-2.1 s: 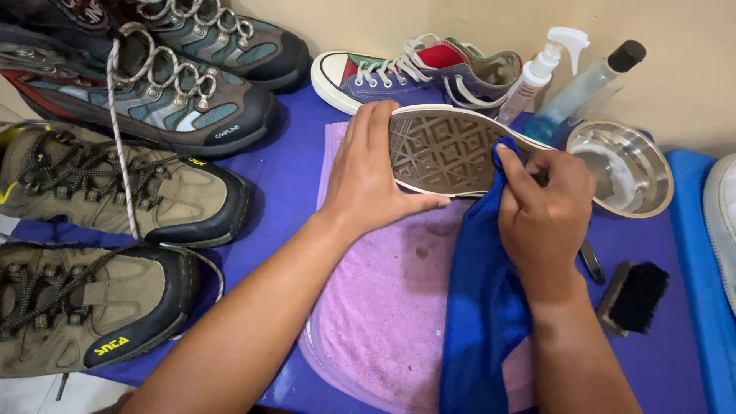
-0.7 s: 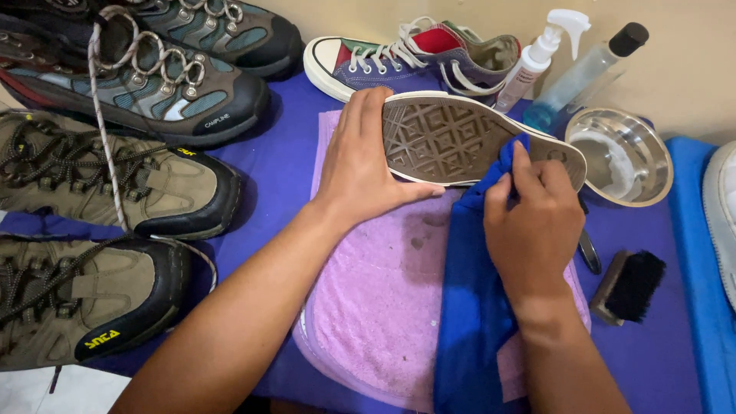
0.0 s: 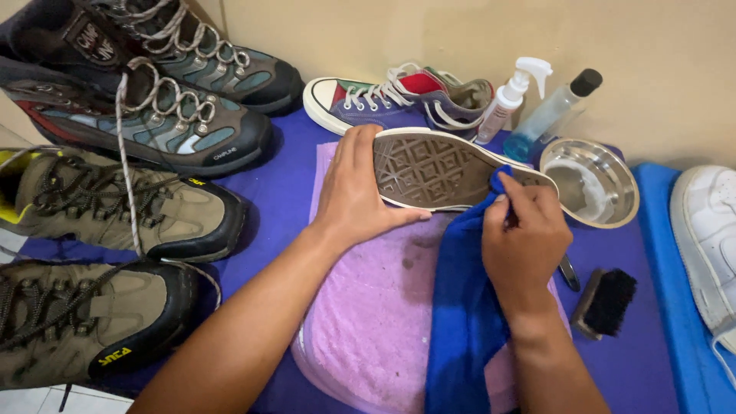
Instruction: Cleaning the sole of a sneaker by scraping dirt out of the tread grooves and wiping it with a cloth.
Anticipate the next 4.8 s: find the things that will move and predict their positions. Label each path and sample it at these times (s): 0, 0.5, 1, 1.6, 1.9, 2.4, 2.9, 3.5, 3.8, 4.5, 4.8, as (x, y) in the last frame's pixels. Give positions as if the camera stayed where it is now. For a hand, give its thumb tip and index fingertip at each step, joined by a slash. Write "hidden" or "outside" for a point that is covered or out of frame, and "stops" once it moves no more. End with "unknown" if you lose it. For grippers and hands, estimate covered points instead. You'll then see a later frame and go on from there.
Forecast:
blue cloth: (466, 301) (462, 316) (468, 307) (464, 311) (465, 311) (465, 307) (465, 310) (462, 319) (463, 319) (470, 300) (467, 298)
right hand: (504, 201)/(498, 180) (477, 206)/(462, 194) (508, 188)/(508, 169) (489, 180)/(481, 162) (480, 192)/(469, 184) (486, 191)/(479, 174) (487, 187)/(475, 176) (469, 206)/(456, 201) (469, 206)/(457, 199) (536, 187)/(539, 177) (534, 203)/(532, 204)

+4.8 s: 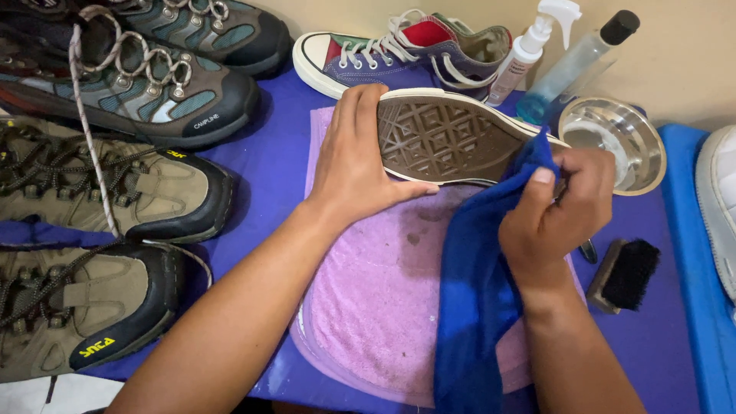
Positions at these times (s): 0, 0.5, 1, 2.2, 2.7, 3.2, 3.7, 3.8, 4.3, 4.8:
blue cloth: (477, 274) hidden hidden (599, 319) stops
black toothbrush with white bristles: hidden (494, 298) (494, 298) (642, 151) (637, 180) (633, 166) (631, 178) (632, 176) (657, 146) (662, 151)
left hand: (436, 187)/(386, 89) (437, 191)/(380, 85) (435, 193)/(381, 85) (427, 180)/(371, 89) (422, 178)/(363, 85) stops

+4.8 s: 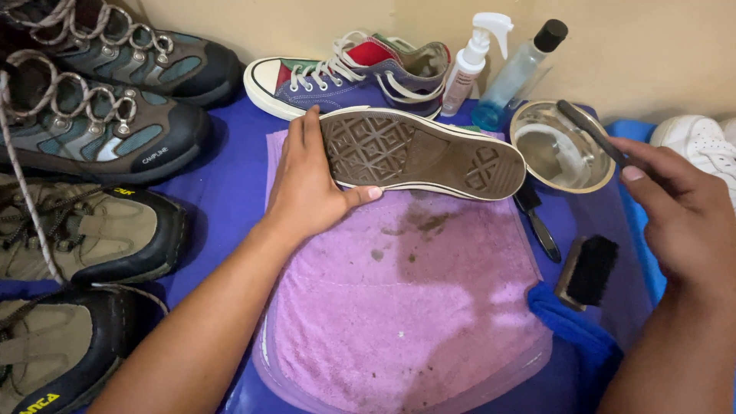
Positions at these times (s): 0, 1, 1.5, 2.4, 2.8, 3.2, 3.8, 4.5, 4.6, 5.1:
black toothbrush with white bristles: (608, 147) (582, 188) (584, 185) (578, 180) (579, 178) (570, 176) (568, 178) (571, 187) (573, 186) (580, 180)
right hand: (624, 172)/(616, 141) (600, 180)/(598, 190) (601, 176)/(601, 183) (598, 171)/(598, 176) (580, 181)/(595, 178) (571, 176)/(576, 169) (569, 176)/(567, 171) (571, 188)/(567, 183) (574, 185)/(573, 182) (579, 178)/(580, 173)

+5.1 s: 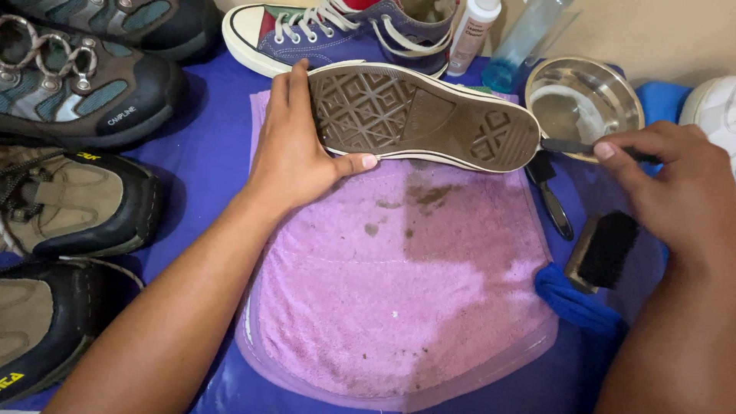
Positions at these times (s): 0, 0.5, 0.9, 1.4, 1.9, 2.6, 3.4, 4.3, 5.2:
black toothbrush with white bristles: (598, 151) (620, 129) (627, 122) (626, 113) (601, 146) (600, 147) (589, 158) (594, 156) (589, 164)
right hand: (600, 148)/(601, 142) (631, 122)/(616, 142) (642, 116)/(629, 145) (625, 131)/(633, 130) (606, 140)/(612, 144) (602, 143)/(609, 145) (596, 156)/(601, 159) (600, 153)/(606, 158) (591, 160)/(598, 161)

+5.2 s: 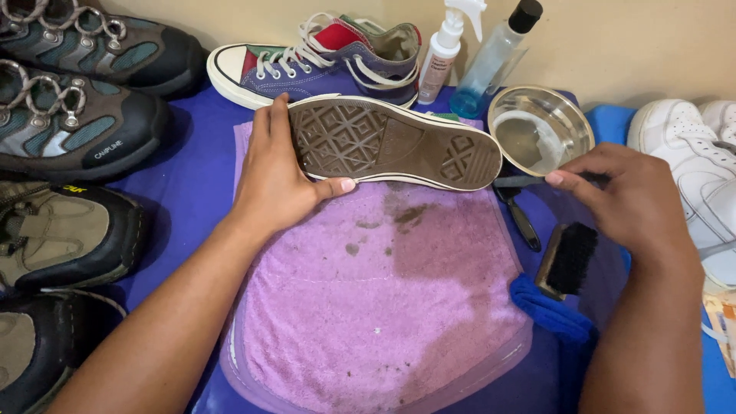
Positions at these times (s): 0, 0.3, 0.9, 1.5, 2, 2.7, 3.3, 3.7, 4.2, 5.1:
black toothbrush with white bristles: (550, 181) (558, 165) (558, 162) (555, 166) (558, 163) (558, 162) (545, 180) (554, 166) (555, 164) (549, 172)
right hand: (551, 177)/(558, 178) (562, 162)/(569, 164) (560, 162)/(567, 165) (558, 164)/(565, 167) (563, 160)/(567, 164) (562, 159)/(570, 163) (545, 177)/(555, 182) (559, 162)/(564, 168) (560, 156)/(566, 166) (553, 168)/(555, 176)

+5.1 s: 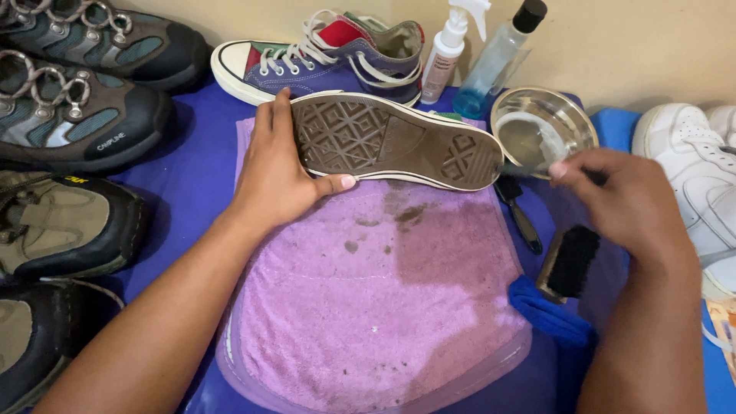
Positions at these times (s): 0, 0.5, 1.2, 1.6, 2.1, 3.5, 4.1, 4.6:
black toothbrush with white bristles: (553, 174) (550, 179) (554, 174) (561, 167) (554, 175) (545, 180) (547, 168) (537, 168)
right hand: (557, 170)/(559, 178) (556, 176)/(560, 183) (561, 172)/(567, 176) (567, 164)/(575, 166) (558, 171)/(563, 176) (546, 175)/(551, 179) (553, 163)/(552, 169) (545, 165)/(542, 169)

